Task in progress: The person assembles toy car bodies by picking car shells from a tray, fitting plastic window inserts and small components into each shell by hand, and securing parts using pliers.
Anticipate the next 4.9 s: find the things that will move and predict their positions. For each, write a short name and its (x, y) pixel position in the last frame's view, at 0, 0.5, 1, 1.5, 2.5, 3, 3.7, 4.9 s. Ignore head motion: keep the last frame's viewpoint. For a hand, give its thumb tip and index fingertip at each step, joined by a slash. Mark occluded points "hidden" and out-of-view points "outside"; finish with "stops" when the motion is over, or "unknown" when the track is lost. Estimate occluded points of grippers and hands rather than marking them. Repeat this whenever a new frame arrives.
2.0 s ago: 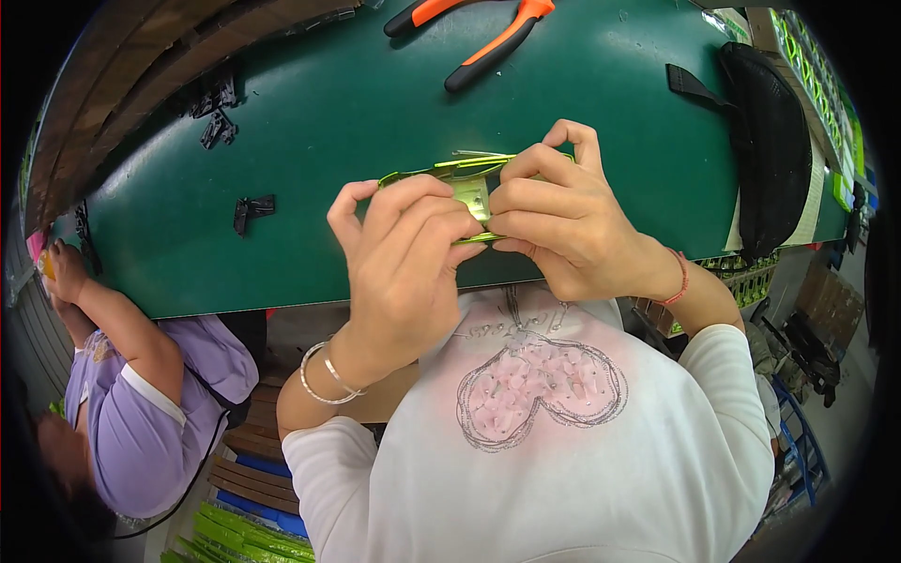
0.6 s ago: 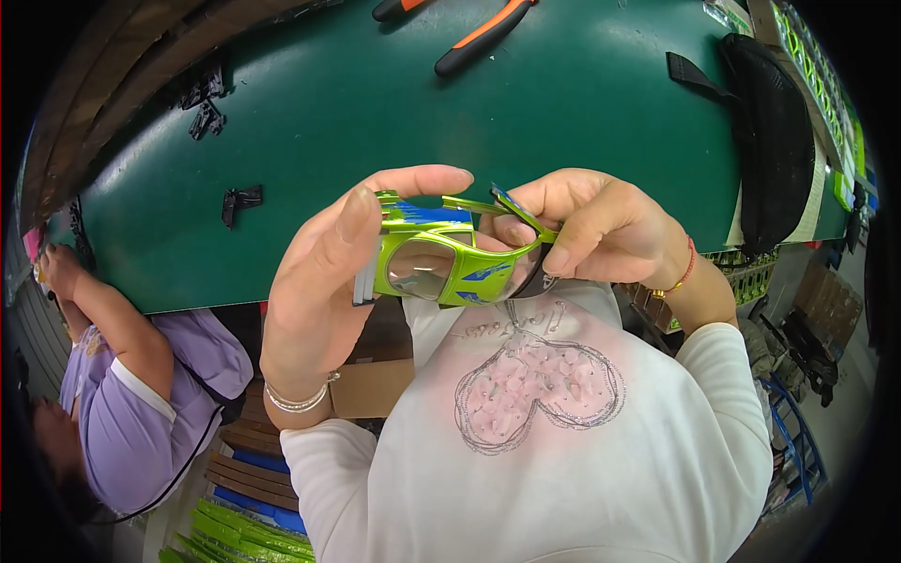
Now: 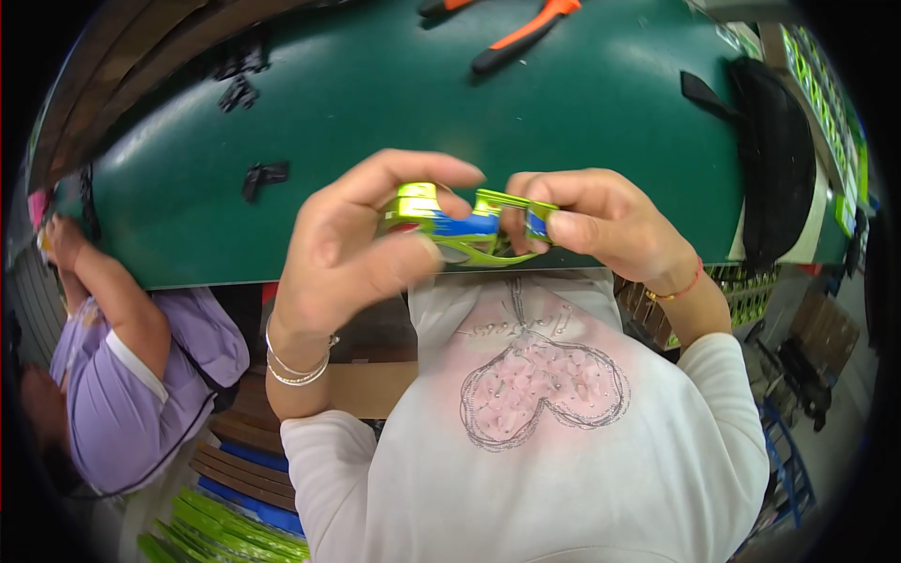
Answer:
green toy car shell: (472, 228) (523, 184) (470, 165) (484, 184) (450, 158) (486, 171) (481, 193) (500, 178)
left hand: (454, 268)/(462, 181) (533, 235)/(512, 221) (484, 219)/(475, 201) (472, 227)/(474, 213) (422, 219)/(446, 197) (479, 219)/(491, 206) (267, 59)/(249, 42) (484, 174)/(471, 173)
right hand: (557, 233)/(543, 256) (553, 216)/(546, 203) (519, 207)/(502, 189) (535, 219)/(526, 199) (484, 230)/(483, 229) (526, 169)/(510, 134) (522, 166)/(500, 147) (537, 148)/(514, 138)

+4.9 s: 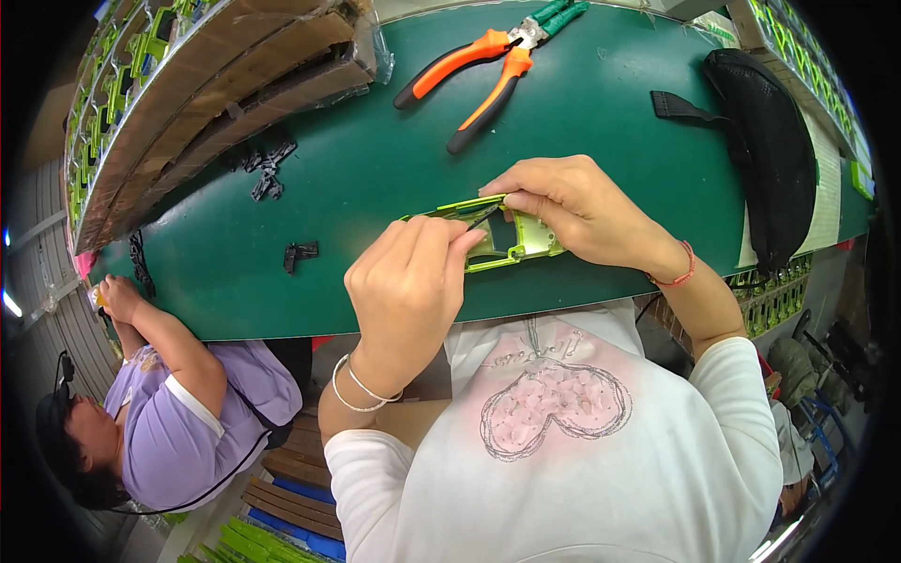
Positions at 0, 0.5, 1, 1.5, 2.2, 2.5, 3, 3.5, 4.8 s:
green toy car shell: (481, 235) (495, 238) (451, 236) (459, 242) (460, 257) (449, 245) (481, 335) (489, 344) (485, 362)
small black plastic part: (479, 218) (483, 217) hidden hidden hidden hidden hidden (477, 263) (476, 288)
left hand: (467, 234)/(453, 236) (472, 230)/(459, 231) (443, 215)/(442, 217) (458, 206)/(454, 202) (436, 219)/(442, 214) (431, 218)/(431, 203) (455, 253)/(453, 236) (466, 257)/(451, 255) (471, 298)/(455, 277)
right hand: (512, 201)/(492, 195) (507, 204)/(490, 199) (484, 236)/(484, 216) (474, 225)/(481, 211) (464, 237)/(474, 222) (469, 219)/(482, 206) (475, 282)/(491, 260) (482, 281)/(496, 271) (482, 308)/(492, 292)

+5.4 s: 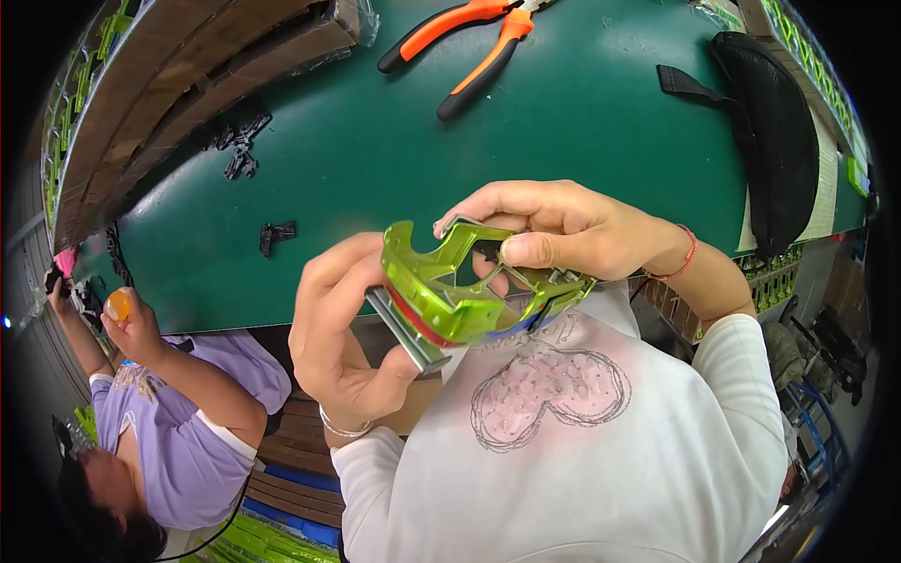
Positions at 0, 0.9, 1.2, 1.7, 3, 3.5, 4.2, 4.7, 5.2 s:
green toy car shell: (481, 284) (476, 271) (481, 276) (479, 262) (608, 172) (505, 252) (479, 278) (474, 287) (476, 259)
left hand: (462, 396)/(361, 243) (465, 317)/(392, 261) (482, 341)/(396, 270) (511, 305)/(376, 153) (440, 275)/(323, 192) (470, 280)/(381, 182) (455, 318)/(396, 288) (447, 320)/(395, 311) (465, 332)/(398, 253)
right hand: (496, 259)/(446, 239) (522, 228)/(500, 189) (528, 234)/(505, 190) (512, 221)/(496, 238) (528, 186)/(491, 195) (508, 238)/(480, 255) (549, 322)/(523, 293) (540, 314)/(531, 304) (536, 316)/(518, 252)

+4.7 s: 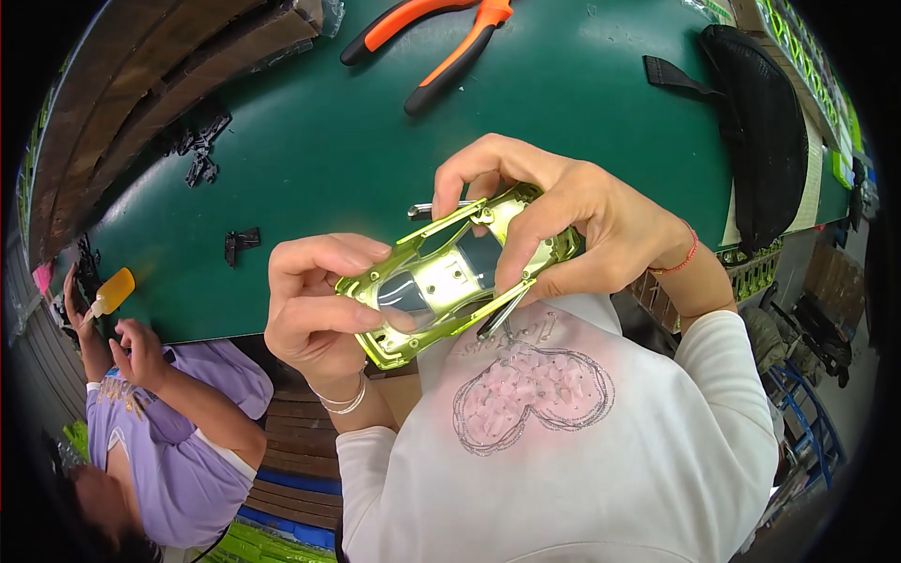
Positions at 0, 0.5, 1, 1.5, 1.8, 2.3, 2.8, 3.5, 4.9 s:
green toy car shell: (453, 277) (454, 247) (459, 212) hidden hidden hidden hidden hidden hidden
left hand: (426, 313)/(372, 306) (447, 325)/(373, 244) (444, 295)/(405, 271) unknown
right hand: (524, 303)/(514, 294) (521, 306)/(500, 239) (500, 253)/(486, 156) (502, 168)/(488, 153) (498, 179)/(485, 172) (505, 180)/(492, 174) (503, 168)/(490, 165) (503, 131)/(483, 108) unknown

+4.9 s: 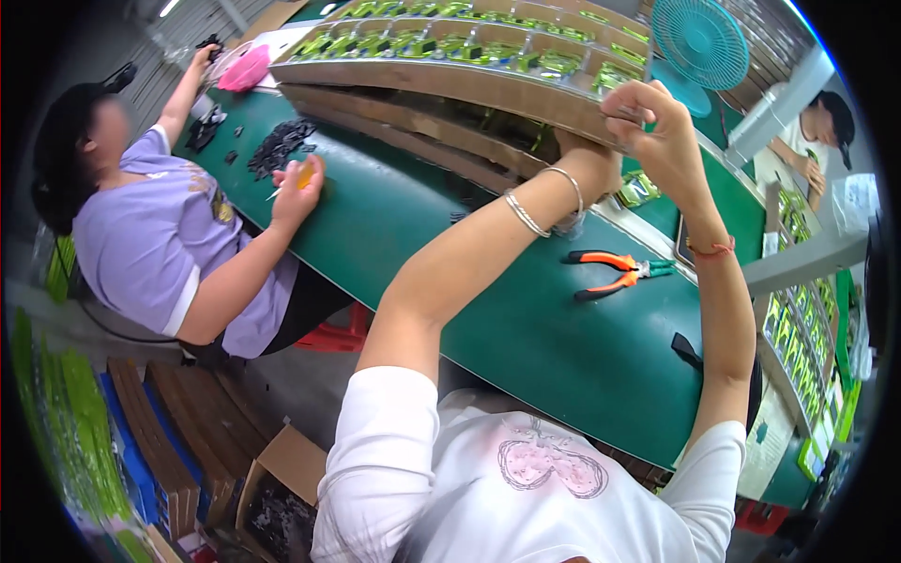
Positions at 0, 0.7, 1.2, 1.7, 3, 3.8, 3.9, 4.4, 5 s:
green toy car shell: hidden (595, 202) (548, 319) (550, 338) (536, 348) stops
cardboard tray of green car shells: (472, 49) (472, 56) (456, 130) (456, 130) (456, 130) hidden hidden hidden hidden
left hand: (606, 163)/(619, 123) (581, 242)/(590, 193) (515, 302)/(536, 325) (509, 358)/(516, 359) (517, 367)/(532, 352) (518, 376)/(532, 358) (517, 375)/(531, 357) (514, 379)/(530, 361) (510, 378)/(529, 359)
right hand: (613, 123)/(605, 105) (614, 138)/(608, 120) (600, 257)/(596, 244) (537, 364)/(550, 346) (563, 373)/(564, 369) (560, 384)/(563, 377) (559, 384)/(562, 376) (556, 386)/(560, 375) (549, 387)/(549, 372)

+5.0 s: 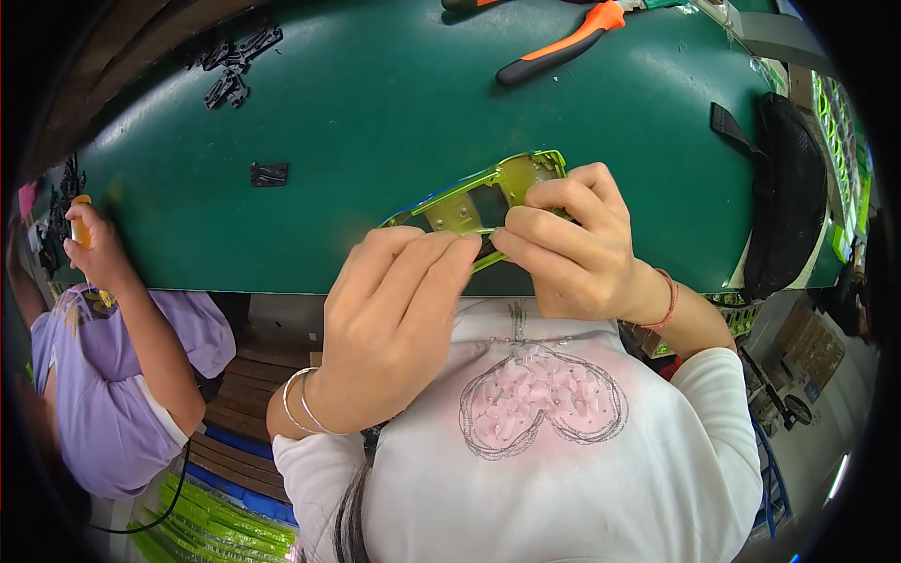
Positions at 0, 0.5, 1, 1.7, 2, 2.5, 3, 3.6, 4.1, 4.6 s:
green toy car shell: (474, 208) (472, 201) (466, 179) (465, 240) (459, 224) (456, 258) (459, 256) (469, 193) (487, 168) (491, 209)
left hand: (450, 283)/(464, 244) (460, 262)/(467, 238) (449, 235)/(458, 215) (458, 294)/(473, 281) (469, 291)/(460, 245) (399, 213)/(384, 133) (410, 217)/(421, 153) (469, 252)/(464, 230) (481, 222)/(502, 205) (478, 264)/(505, 220)
right hand: (526, 258)/(516, 241) (518, 268)/(517, 250) (500, 239)/(494, 220) (517, 275)/(507, 254) (523, 255)/(525, 241) (523, 204)/(505, 257) (525, 189)/(506, 246) (513, 251)/(524, 238) (530, 222)/(537, 217) (534, 240)/(542, 236)

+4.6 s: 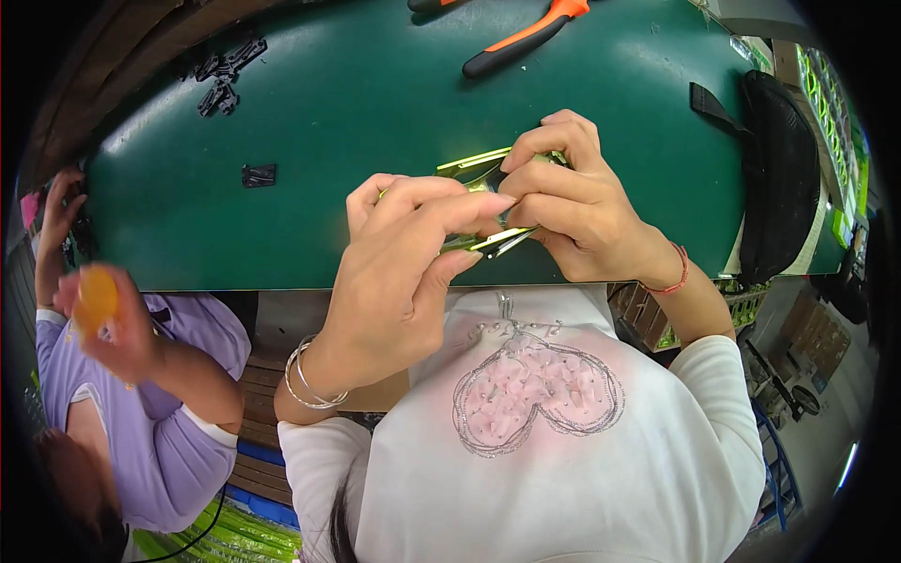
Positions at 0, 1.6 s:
green toy car shell: (476, 197) (490, 231)
left hand: (465, 249)/(488, 205) (466, 188)/(410, 108)
right hand: (521, 225)/(527, 220) (552, 182)/(526, 231)

